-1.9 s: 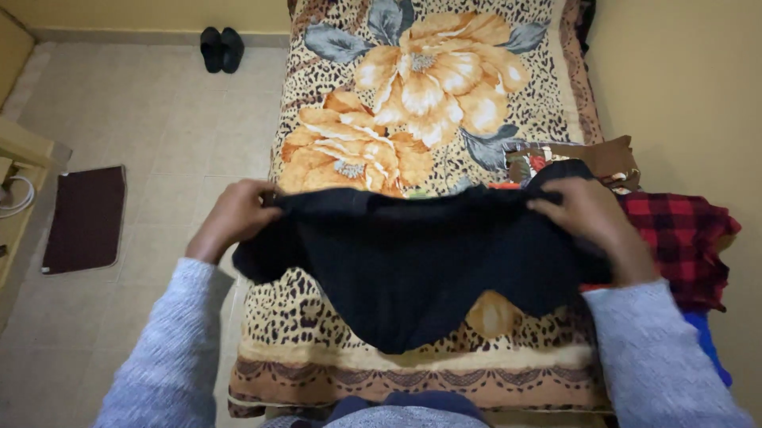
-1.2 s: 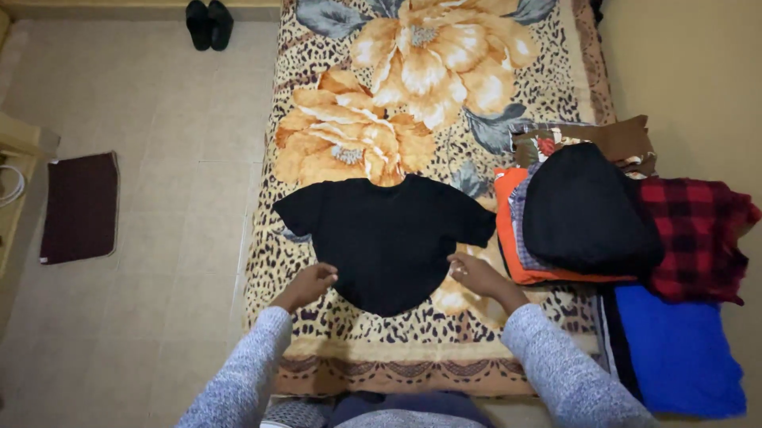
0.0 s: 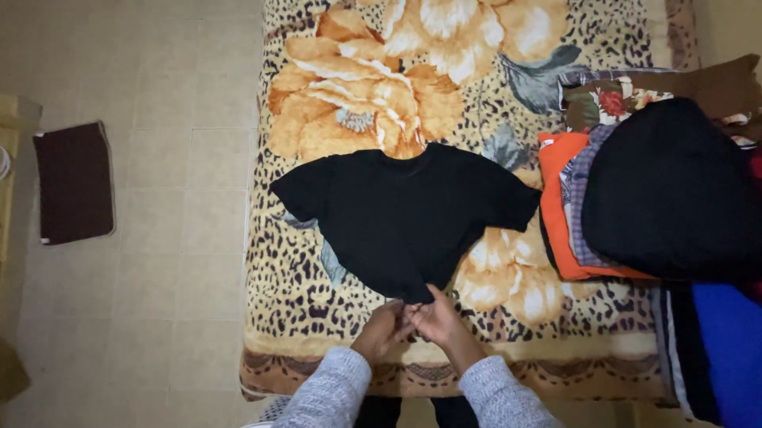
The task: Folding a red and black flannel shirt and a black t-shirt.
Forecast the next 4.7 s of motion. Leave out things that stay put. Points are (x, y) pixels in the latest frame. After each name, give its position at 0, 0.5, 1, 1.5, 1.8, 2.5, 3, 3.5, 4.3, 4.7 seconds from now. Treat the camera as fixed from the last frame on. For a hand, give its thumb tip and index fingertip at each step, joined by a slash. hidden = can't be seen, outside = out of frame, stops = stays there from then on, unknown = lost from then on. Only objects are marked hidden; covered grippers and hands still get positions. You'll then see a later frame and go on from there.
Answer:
black t-shirt: (399, 220) (400, 214) (398, 211) (396, 210) (388, 212) (394, 227) (389, 243) (398, 259) (405, 267) (398, 262)
left hand: (404, 303)/(413, 302) (360, 255)/(378, 246) (367, 266)/(386, 262) (378, 264)/(373, 257) (373, 240)/(346, 229) (351, 297)/(357, 302) (378, 324)/(380, 318) (433, 375)/(445, 363) (324, 297)/(320, 289) (335, 362)/(343, 338)
right hand: (423, 284)/(418, 292) (416, 277)/(407, 285) (429, 259)/(416, 253) (427, 259)/(430, 246) (437, 232)/(439, 227) (421, 269)/(434, 264) (391, 315)/(387, 319) (441, 338)/(449, 323) (478, 374)/(480, 331) (491, 378)/(490, 361)

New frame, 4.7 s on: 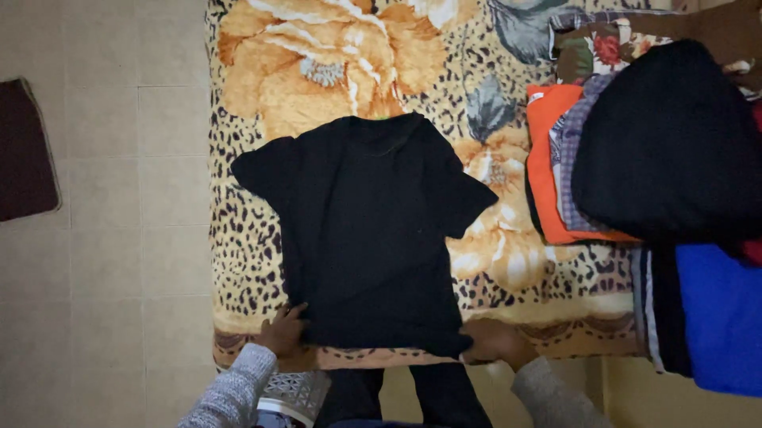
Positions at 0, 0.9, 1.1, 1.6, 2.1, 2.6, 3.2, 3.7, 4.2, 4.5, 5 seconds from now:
black t-shirt: (368, 235) (367, 243) (370, 229) (367, 157) (371, 155) (362, 150) (366, 161) (366, 168) (372, 170) (375, 170) (368, 178)
left hand: (306, 344)/(313, 318) (279, 165)/(274, 155) (257, 149)/(253, 147) (258, 95)/(247, 75) (340, 255)/(341, 226) (273, 257)/(269, 242) (289, 252)/(275, 244) (280, 277)/(286, 279) (345, 257)/(343, 255) (360, 272)/(336, 254) (309, 252)/(307, 252)
right hand: (465, 349)/(465, 331) (458, 168)/(459, 170) (489, 138)/(492, 142) (468, 68)/(473, 61) (416, 254)/(419, 243) (461, 265)/(460, 250) (492, 258)/(494, 253) (478, 295)/(482, 288) (489, 264)/(486, 266) (494, 258)/(494, 268) (489, 276)/(487, 269)

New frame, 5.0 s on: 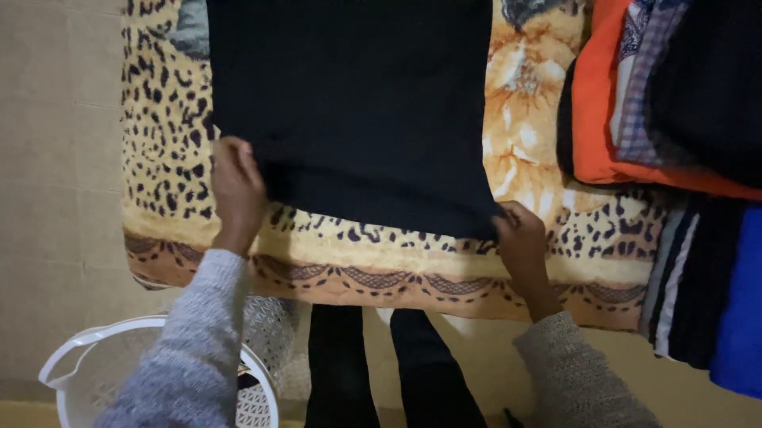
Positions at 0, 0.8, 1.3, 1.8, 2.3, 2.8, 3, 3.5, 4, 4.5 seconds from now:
black t-shirt: (350, 50) (335, 72) (344, 70) (355, 69) (358, 64) (358, 64) (358, 64) (361, 91) (346, 73) (336, 53)
left hand: (247, 147)/(244, 147) (172, 252)/(171, 243) (213, 265)/(212, 257) (205, 260)/(207, 245) (273, 161)/(263, 127) (295, 59)/(270, 14) (277, 48)/(241, 13) outside outside outside
right hand: (494, 217)/(493, 208) (485, 254)/(484, 243) (473, 261)/(475, 236) (481, 256)/(484, 254) (369, 148)/(375, 115) (359, 67)/(375, 24) (360, 33)/(420, 12) (332, 62)/(416, 40) (333, 70)/(415, 50) (335, 71)/(415, 54)

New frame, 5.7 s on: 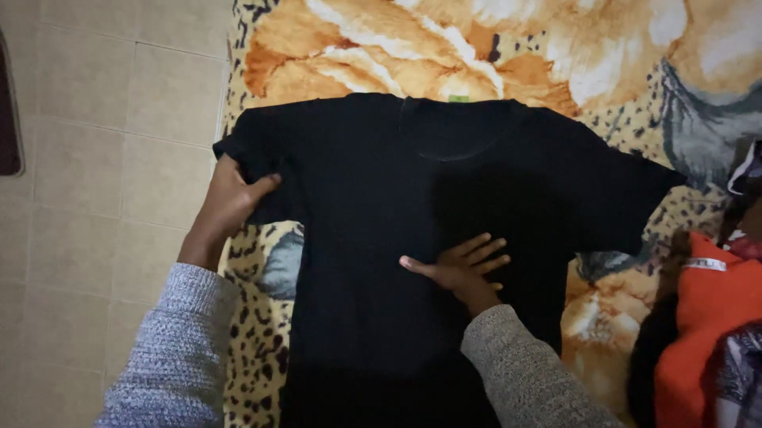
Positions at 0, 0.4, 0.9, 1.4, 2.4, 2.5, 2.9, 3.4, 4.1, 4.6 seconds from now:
black t-shirt: (431, 300) (431, 298) (436, 301) (434, 298) (445, 298) (441, 296) (441, 296) (441, 296) (448, 310) (490, 316)
left hand: (273, 171)/(267, 138) (244, 200)/(247, 155) (225, 150)/(249, 164) (213, 158)/(227, 149) (394, 206)/(392, 191) (386, 202)/(389, 186) (392, 216)/(382, 179) (433, 239)/(385, 185) (427, 245)/(375, 187) (421, 247)/(369, 190)
right hand: (404, 257)/(489, 237) (406, 256)/(490, 237) (408, 260)/(492, 241) (410, 261)/(493, 242) (411, 259)/(496, 238) (409, 259)/(494, 239) (409, 260)/(493, 240) (403, 261)/(487, 237) (617, 233)/(663, 237) (574, 190)/(582, 179)

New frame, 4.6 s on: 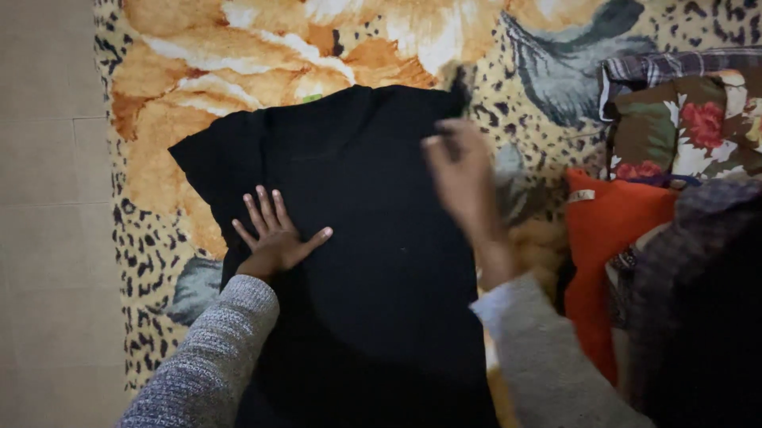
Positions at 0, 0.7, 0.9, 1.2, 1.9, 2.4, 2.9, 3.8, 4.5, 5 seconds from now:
black t-shirt: (355, 285) (320, 288) (320, 288) (320, 288) (320, 288) (313, 317) (318, 340) (325, 258) (313, 268) (302, 274)
left hand: (331, 232)/(270, 191) (315, 215)/(261, 176) (304, 256)/(270, 217) (311, 353)/(284, 306) outside outside outside (100, 243)/(104, 244) (277, 402)/(280, 349) (207, 400)/(221, 367)
right hand: (428, 141)/(439, 127) (365, 281)/(372, 236) (373, 305)/(379, 258) (378, 368)/(380, 315) outside/(426, 411) outside outside (486, 153)/(494, 152) (397, 373)/(372, 322) (451, 353)/(416, 329)

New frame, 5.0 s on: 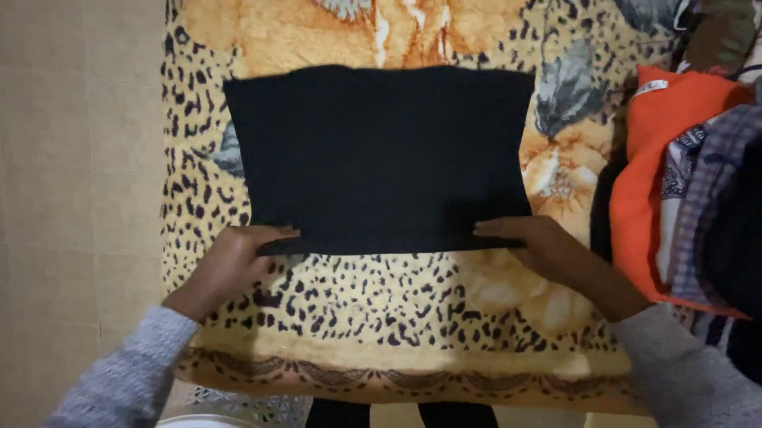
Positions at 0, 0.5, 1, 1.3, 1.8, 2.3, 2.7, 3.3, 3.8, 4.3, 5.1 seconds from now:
black t-shirt: (383, 160) (400, 288) (397, 225) (394, 213) (390, 212) (380, 207) (344, 201) (329, 196) (329, 196) (358, 252) (442, 301)
left hand: (278, 260)/(294, 232) (222, 297)/(236, 293) (273, 169)/(273, 168) (281, 136)/(272, 145) (348, 197)/(324, 155) (508, 221)/(493, 181) (398, 157)/(405, 114) (276, 157)/(262, 137) (296, 195)/(296, 190) (316, 271)/(271, 197) (400, 297)/(387, 265)
right hand: (510, 251)/(481, 227) (566, 294)/(552, 277) (541, 177)/(540, 172) (513, 143)/(530, 137) (489, 238)/(496, 224) (450, 266)/(464, 245) (367, 278)/(382, 238) (303, 259)/(324, 220) (374, 192)/(372, 189) (420, 257)/(471, 203) (506, 284)/(513, 252)

